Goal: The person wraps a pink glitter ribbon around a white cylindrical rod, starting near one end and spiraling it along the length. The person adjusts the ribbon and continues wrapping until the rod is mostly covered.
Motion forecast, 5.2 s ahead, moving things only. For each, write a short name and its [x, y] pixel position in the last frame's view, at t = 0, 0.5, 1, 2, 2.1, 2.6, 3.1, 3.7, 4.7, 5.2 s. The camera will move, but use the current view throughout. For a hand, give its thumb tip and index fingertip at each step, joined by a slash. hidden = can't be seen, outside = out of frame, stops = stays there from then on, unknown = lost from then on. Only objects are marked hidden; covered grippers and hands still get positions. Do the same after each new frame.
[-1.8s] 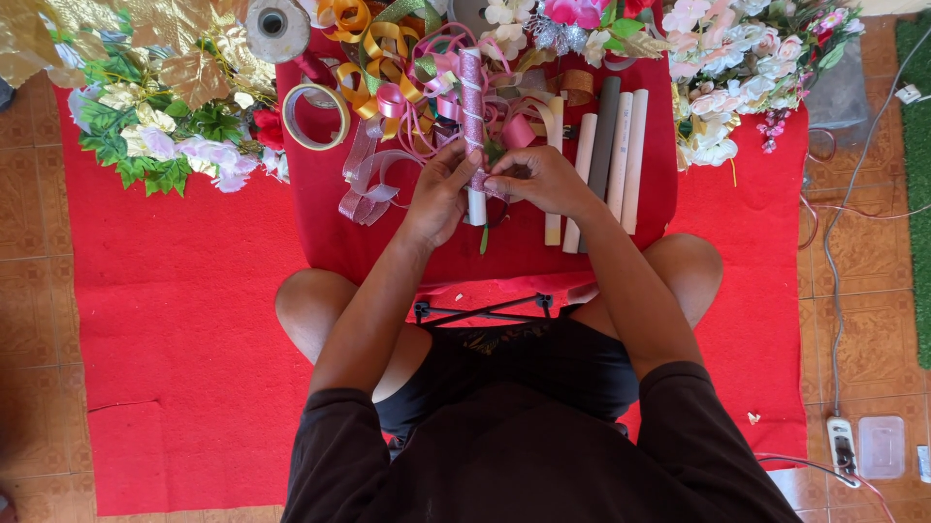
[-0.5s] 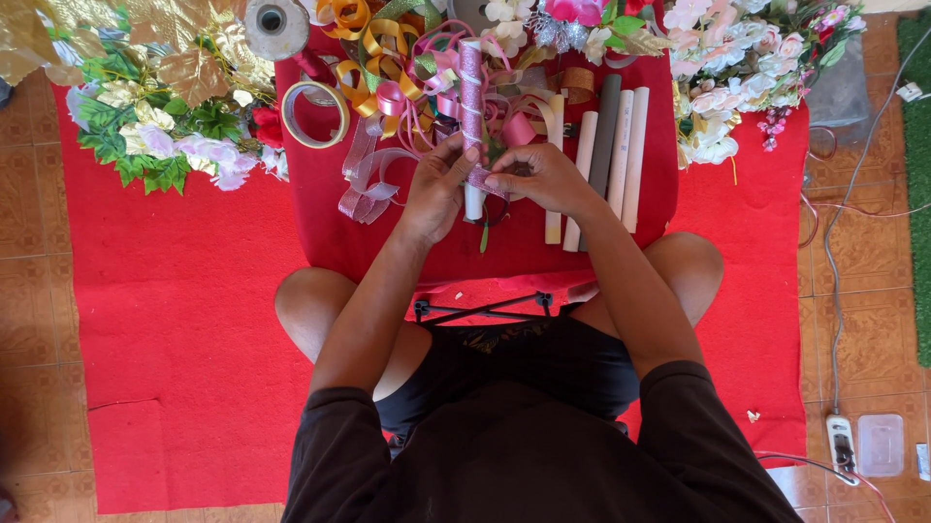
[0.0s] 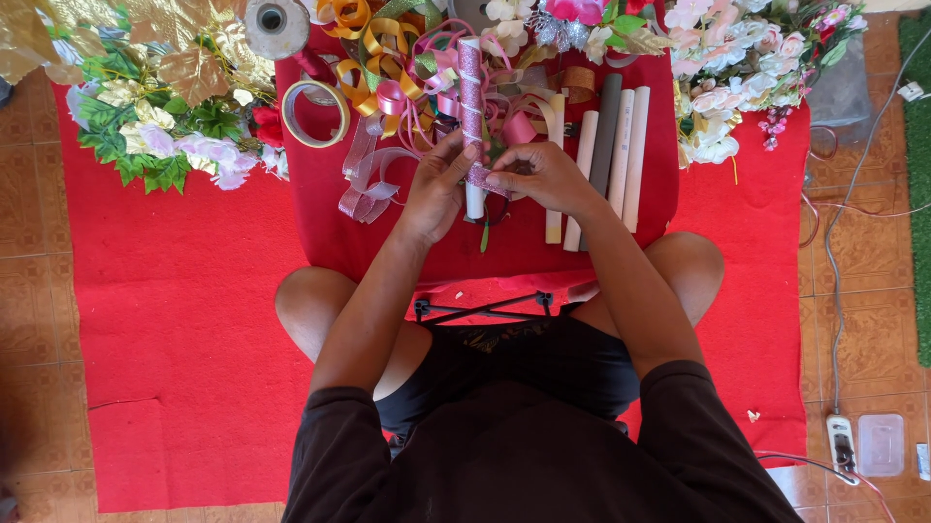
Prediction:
white rod wrapped in pink glitter ribbon: [471, 129] [471, 128] [472, 129] [455, 119] [455, 120] [452, 122] [449, 123] [450, 127] [451, 134] [445, 141]
left hand: [475, 149]/[479, 130] [472, 149]/[475, 129] [471, 149]/[478, 134] [457, 143]/[466, 125] [458, 144]/[466, 127] [467, 144]/[467, 125] [476, 147]/[470, 123] [479, 151]/[473, 130] [473, 159]/[474, 126] [481, 159]/[476, 134]
right hand: [488, 179]/[492, 174] [489, 177]/[494, 172] [488, 176]/[492, 170] [486, 161]/[487, 159] [485, 158]/[486, 158] [497, 148]/[498, 146] [496, 146]/[497, 144] [499, 141]/[499, 142] [502, 139]/[511, 147] [500, 148]/[513, 146]

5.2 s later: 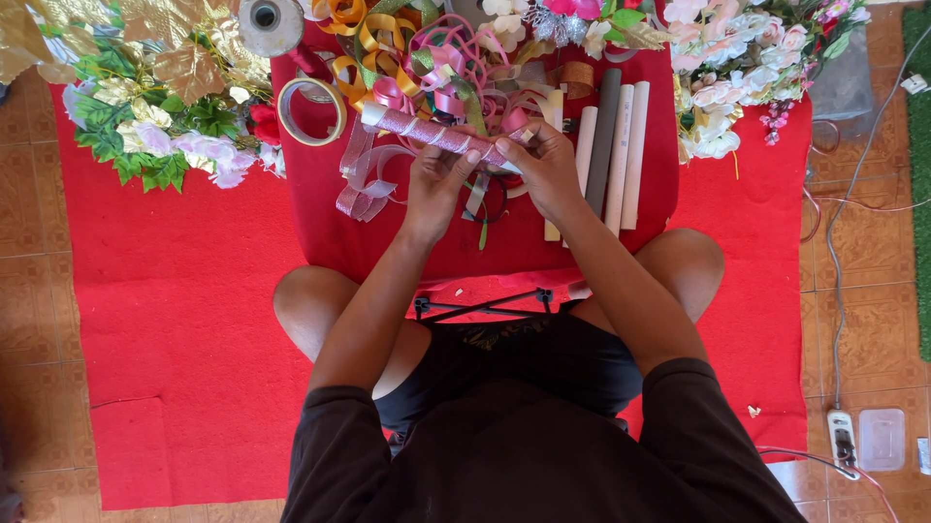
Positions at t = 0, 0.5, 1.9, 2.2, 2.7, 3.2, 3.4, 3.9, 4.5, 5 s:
white rod wrapped in pink glitter ribbon: [444, 138] [444, 141] [445, 151] [444, 151] [443, 154] stops
left hand: [480, 155]/[475, 131] [484, 157]/[482, 132] [481, 164]/[479, 135] [489, 166]/[477, 123] [485, 162]/[477, 140] [484, 163]/[477, 145] [481, 164]/[476, 145] [483, 167]/[479, 147] stops

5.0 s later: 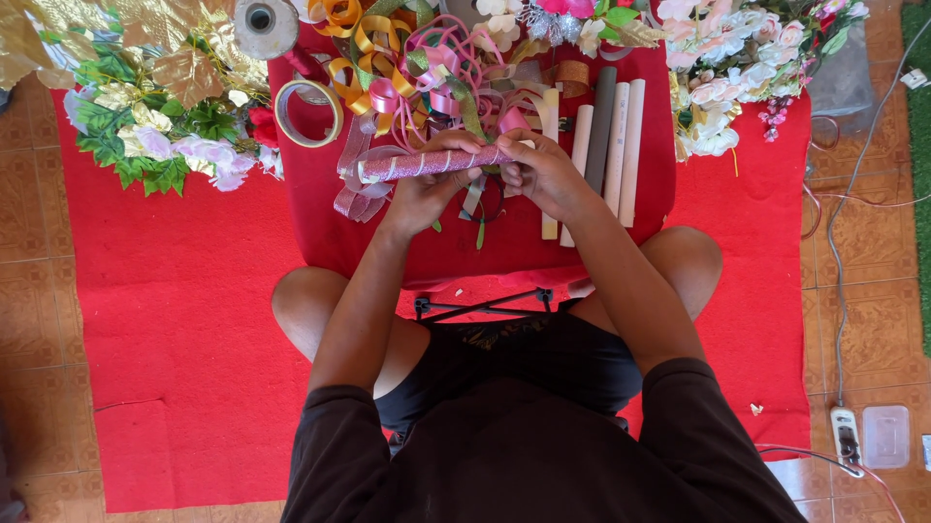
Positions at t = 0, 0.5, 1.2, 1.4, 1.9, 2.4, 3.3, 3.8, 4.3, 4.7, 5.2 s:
white rod wrapped in pink glitter ribbon: [445, 160] [448, 165] [453, 171] [447, 164] [431, 141] [424, 137] [430, 140] [432, 143] [440, 129] [425, 145] [412, 146]
left hand: [479, 170]/[476, 153] [480, 172]/[479, 156] [487, 176]/[487, 162] [486, 174]/[486, 157] [462, 155]/[460, 130] [449, 142]/[445, 118] [463, 141]/[461, 128] [474, 152]/[468, 130] [485, 169]/[470, 126] [489, 161]/[482, 143] [475, 157]/[467, 141]
right hand: [499, 141]/[502, 144] [502, 142]/[506, 145] [505, 139]/[511, 152] [514, 130]/[503, 152] [519, 124]/[491, 139] [511, 170]/[497, 129] [484, 157]/[485, 154] [491, 152]/[498, 146] [511, 136]/[518, 132] [491, 157]/[496, 152] [499, 148]/[505, 140]

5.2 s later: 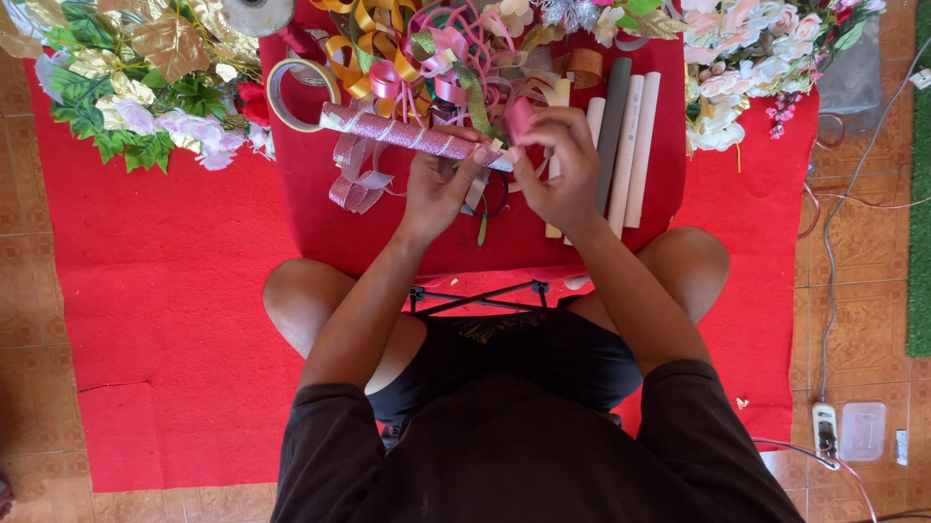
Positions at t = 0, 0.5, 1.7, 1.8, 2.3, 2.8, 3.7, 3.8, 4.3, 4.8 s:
white rod wrapped in pink glitter ribbon: [417, 138] [414, 135] [420, 140] [420, 138] [419, 136] [416, 134] [422, 149] [423, 151] [436, 157] [434, 154]
left hand: [484, 152]/[476, 135] [487, 159]/[481, 142] [492, 158]/[482, 143] [491, 158]/[481, 143] [493, 164]/[481, 149] [491, 159]/[478, 143] [493, 163]/[482, 143] [494, 165]/[483, 145] [498, 171]/[490, 154] [498, 170]/[491, 151]
right hand: [511, 145]/[518, 136] [499, 156]/[491, 152] [498, 153]/[500, 150] [500, 152]/[500, 150] [497, 156]/[500, 160] [494, 156]/[500, 140] [495, 153]/[498, 144] [496, 152]/[499, 146] [505, 152]/[500, 155] [514, 147]/[508, 149]

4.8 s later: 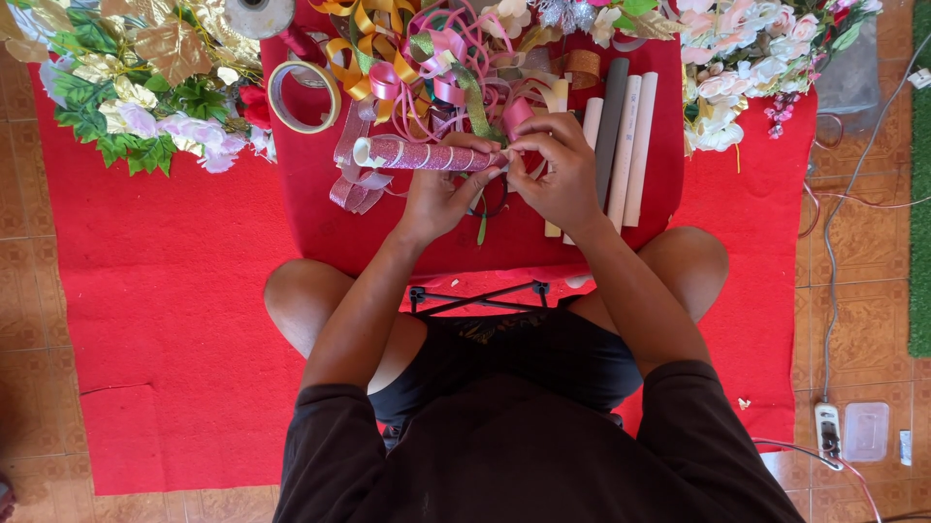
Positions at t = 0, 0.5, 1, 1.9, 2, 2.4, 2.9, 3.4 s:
white rod wrapped in pink glitter ribbon: [432, 155] [390, 136] [373, 125] [363, 118] [362, 117] [365, 117] [364, 98] [486, 148]
left hand: [496, 170]/[489, 152] [466, 143]/[453, 127] [450, 130]/[435, 113] [446, 125]/[430, 108] [443, 123]/[427, 104] [448, 125]/[433, 107] [447, 123]/[443, 114] [508, 208]/[504, 200]
right hand: [512, 148]/[506, 150] [536, 139]/[531, 143] [528, 202]/[529, 205] [532, 378]/[539, 356] [525, 367]/[536, 346] [510, 398]/[530, 358] [447, 231]/[462, 213] [486, 139]/[468, 124]

